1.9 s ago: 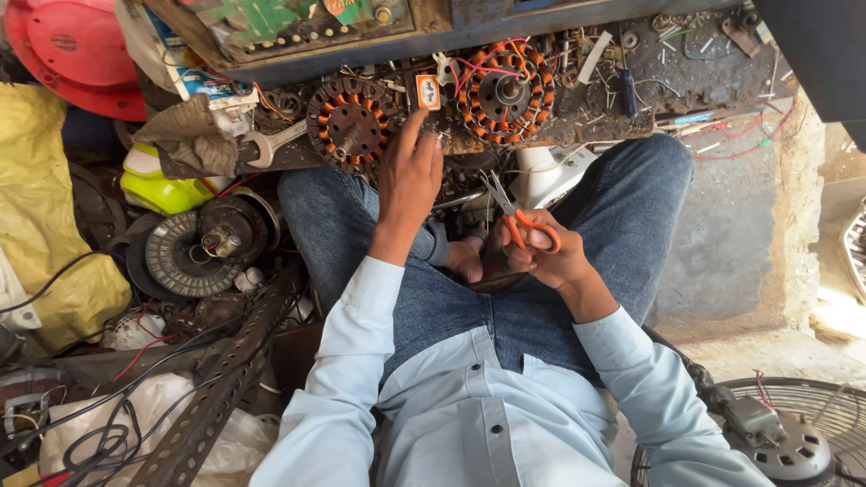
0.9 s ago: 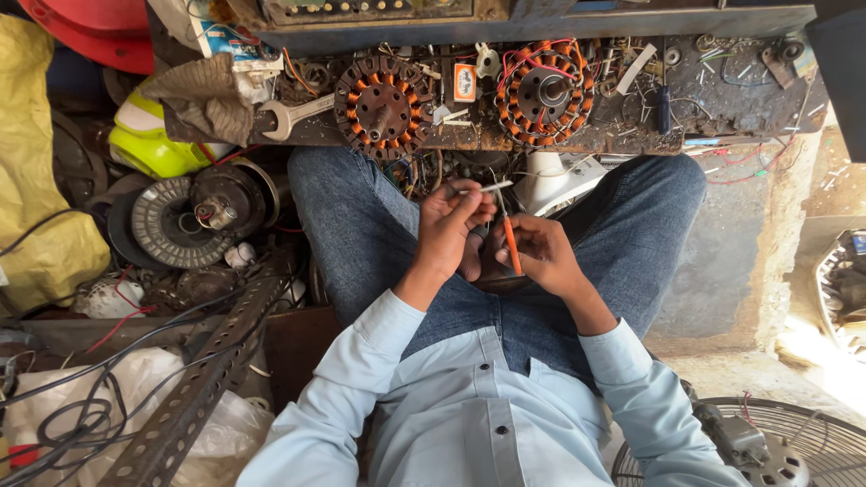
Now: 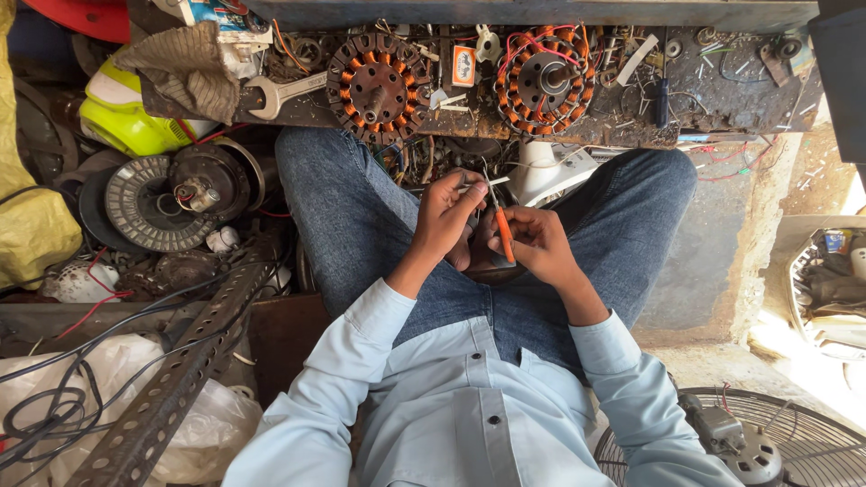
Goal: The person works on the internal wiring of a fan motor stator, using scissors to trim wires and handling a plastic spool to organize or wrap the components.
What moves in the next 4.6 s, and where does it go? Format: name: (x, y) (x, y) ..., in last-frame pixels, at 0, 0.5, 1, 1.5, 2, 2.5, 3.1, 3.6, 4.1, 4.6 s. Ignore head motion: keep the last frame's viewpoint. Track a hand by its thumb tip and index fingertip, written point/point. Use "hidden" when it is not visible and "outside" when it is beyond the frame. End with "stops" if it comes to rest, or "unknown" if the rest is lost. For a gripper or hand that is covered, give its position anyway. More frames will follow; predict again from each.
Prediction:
orange-handled scissors: (501, 219) (500, 222) (507, 218) (501, 219) (513, 218) (516, 218) (525, 215) (538, 207) (538, 203) (547, 206)
left hand: (483, 188)/(488, 186) (486, 190)/(488, 192) (489, 194)/(489, 199) (484, 190)/(492, 197) (485, 186)/(484, 202) (483, 185)/(477, 204) (489, 177)/(493, 192) (464, 106)/(452, 97) (423, 127)/(429, 113) outside
right hand: (493, 244)/(490, 227) (489, 247)/(491, 231) (504, 241)/(498, 238) (494, 244)/(493, 233) (519, 234)/(508, 240) (526, 233)/(513, 240) (543, 227)/(522, 235) (552, 226)/(522, 229) (548, 226)/(522, 227) (535, 219)/(553, 203)

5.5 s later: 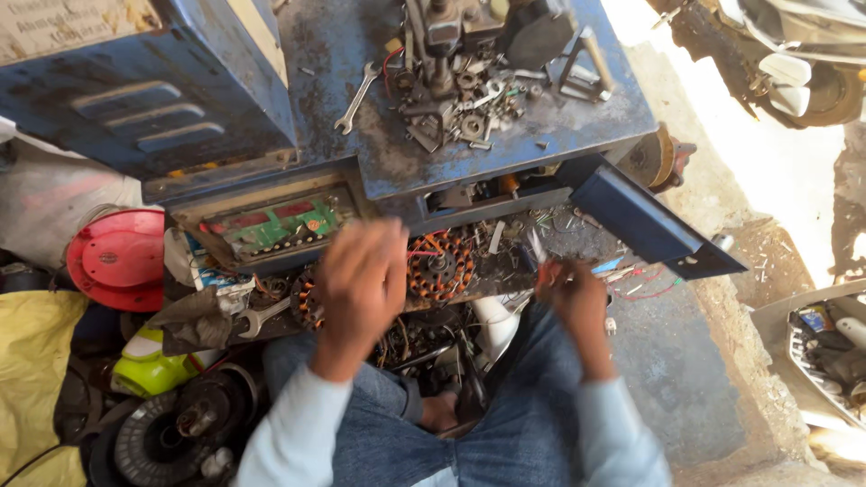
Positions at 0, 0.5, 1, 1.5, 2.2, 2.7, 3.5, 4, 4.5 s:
orange-handled scissors: (543, 264) hidden hidden hidden hidden hidden hidden (558, 191) (558, 191)
black plastic spool: (160, 440) (160, 440) (160, 440) (160, 440) (141, 416) (116, 426) (85, 409) (410, 337) (503, 323)
left hand: (404, 238)/(405, 229) (291, 418)/(282, 412) (222, 410)/(218, 412) (52, 449)/(105, 412) (90, 436)/(118, 403) (93, 437)/(115, 410) (139, 426)/(155, 405) (339, 412)/(346, 374) (398, 349)/(406, 358)
right hand: (542, 281)/(550, 271) (532, 230)/(536, 216) (497, 322)/(504, 316) (480, 318)/(483, 322) (477, 322)/(481, 324) (470, 329)/(472, 329) (426, 368)/(426, 361) (428, 322)/(421, 293) (549, 317)/(549, 301)

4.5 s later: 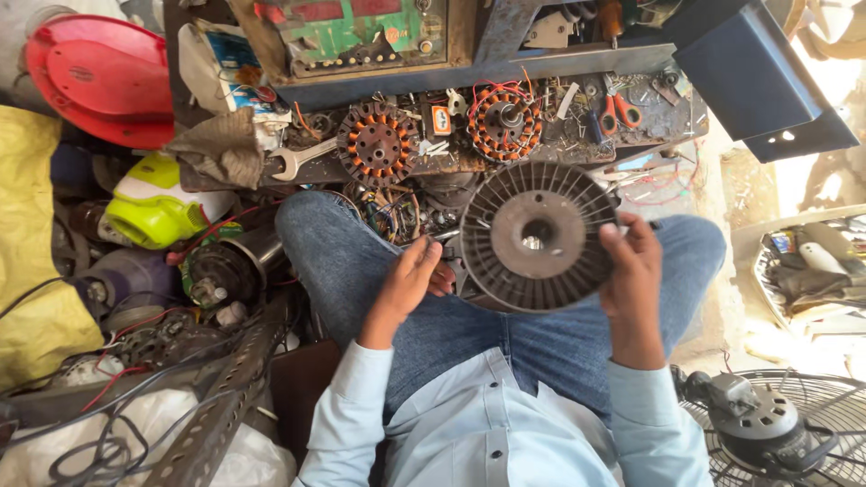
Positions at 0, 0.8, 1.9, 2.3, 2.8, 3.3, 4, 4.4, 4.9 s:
black plastic spool: (534, 239) (517, 222) (532, 292) (531, 300) (521, 310) (523, 302) (535, 296) (519, 290) (512, 309)
copper-wound stator with red lead wires: (505, 123) (505, 123) (505, 123) (496, 129) (541, 257) (526, 296) (526, 306) stops
left hand: (440, 246)/(445, 258) (468, 207)/(466, 213) (479, 328)/(461, 282) (482, 338)/(460, 291) (478, 335)/(456, 287) (475, 334)/(455, 289) (445, 155)/(440, 153) (431, 148)/(430, 152) (472, 243)/(477, 241)
right hand: (607, 225)/(607, 210) (571, 190)/(571, 178) (562, 229)/(567, 197) (512, 113)/(523, 100) (569, 260)/(578, 244) (555, 320)/(557, 308) (589, 252)/(580, 235) (562, 235)/(556, 230) (544, 250)/(537, 246)

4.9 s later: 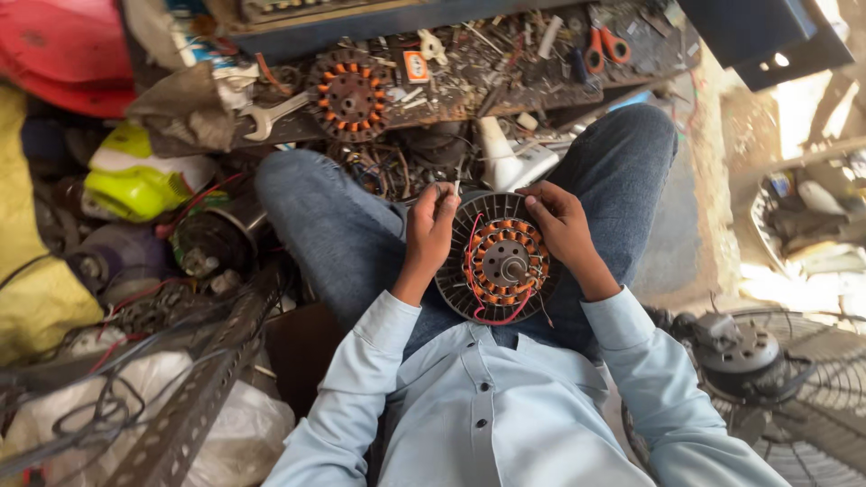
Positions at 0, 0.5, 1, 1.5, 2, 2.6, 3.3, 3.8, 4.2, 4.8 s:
short white sleeve piece: (456, 185) (429, 232) (506, 248) (572, 261) (558, 260) (569, 257) (562, 257) (555, 264) (566, 257) (566, 254)
left hand: (452, 197)/(457, 195) (436, 238)/(440, 239) (541, 351)/(533, 347) (533, 294)/(528, 291) (531, 275)/(523, 273) (539, 283)/(533, 269) (539, 265)/(535, 256) (538, 266)/(535, 259) (535, 282)/(526, 282) (529, 268)/(523, 234)
right hand: (526, 199)/(518, 196) (566, 207)/(563, 199) (592, 314)/(587, 307) (567, 268)/(567, 259) (559, 263)/(557, 256) (559, 261)/(560, 257) (558, 260)/(561, 258) (555, 267)/(555, 263) (555, 260)/(558, 255) (554, 260)/(559, 255)

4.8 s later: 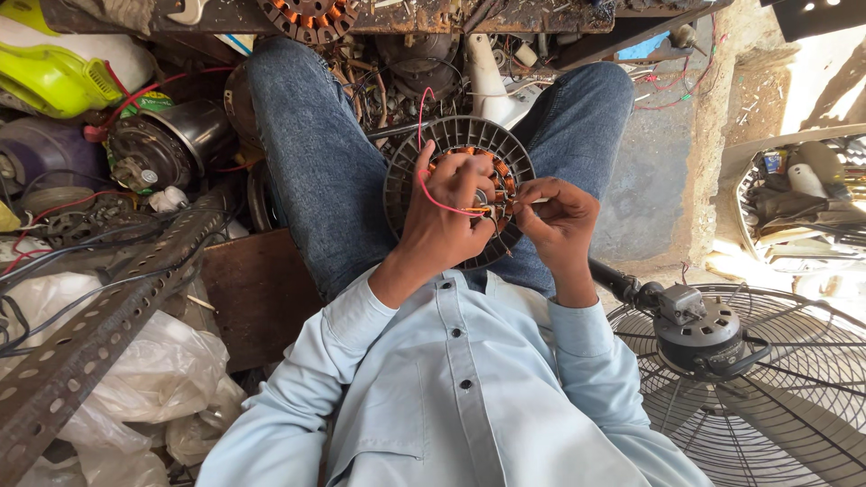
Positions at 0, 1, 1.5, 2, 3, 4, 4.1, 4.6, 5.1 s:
short white sleeve piece: (533, 202) (501, 204) (499, 205) hidden hidden hidden hidden hidden hidden
short white sleeve piece: hidden hidden hidden hidden hidden hidden hidden (534, 210) (518, 223)
left hand: (489, 210)/(487, 166) (487, 205)/(488, 183) (486, 215)/(482, 187) (494, 223)/(490, 214) (494, 223)/(485, 220) (478, 235)/(477, 224) (479, 235)/(476, 224) (494, 229)/(491, 226) (495, 227)/(489, 225)
right hand: (519, 206)/(525, 202) (497, 205)/(511, 204) (517, 211)/(518, 204) (508, 232)/(516, 222) (505, 229)/(507, 217) outside outside (536, 215)/(536, 206) (515, 230)/(517, 227)

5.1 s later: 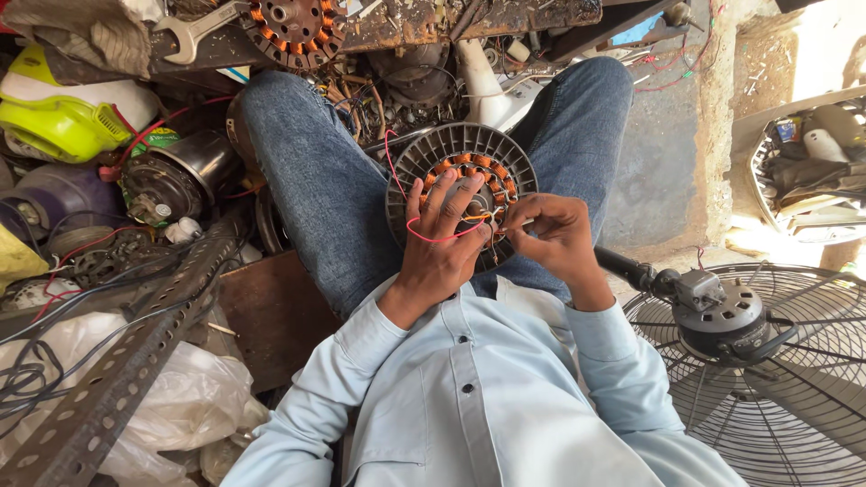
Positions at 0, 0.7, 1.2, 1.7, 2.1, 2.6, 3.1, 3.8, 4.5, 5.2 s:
short white sleeve piece: (514, 226) (511, 227) (514, 230) (523, 216) (526, 208) (497, 209) (504, 209) (500, 218) hidden hidden
left hand: (491, 232)/(485, 231) (489, 230)/(484, 230) (490, 230)/(487, 225) (487, 230)/(485, 224) (486, 210)/(481, 169) (489, 208)/(486, 176) (485, 214)/(491, 181) (480, 225)/(481, 199) (491, 225)/(487, 222) (489, 225)/(480, 230)
right hand: (512, 233)/(514, 230) (515, 235)/(513, 229) (508, 238)/(505, 231) (508, 220)/(514, 219) (516, 214)/(521, 212) (507, 218)/(504, 209) (501, 214)/(501, 209) (505, 223)/(505, 216) (506, 239)/(499, 217) (500, 234)/(502, 223)

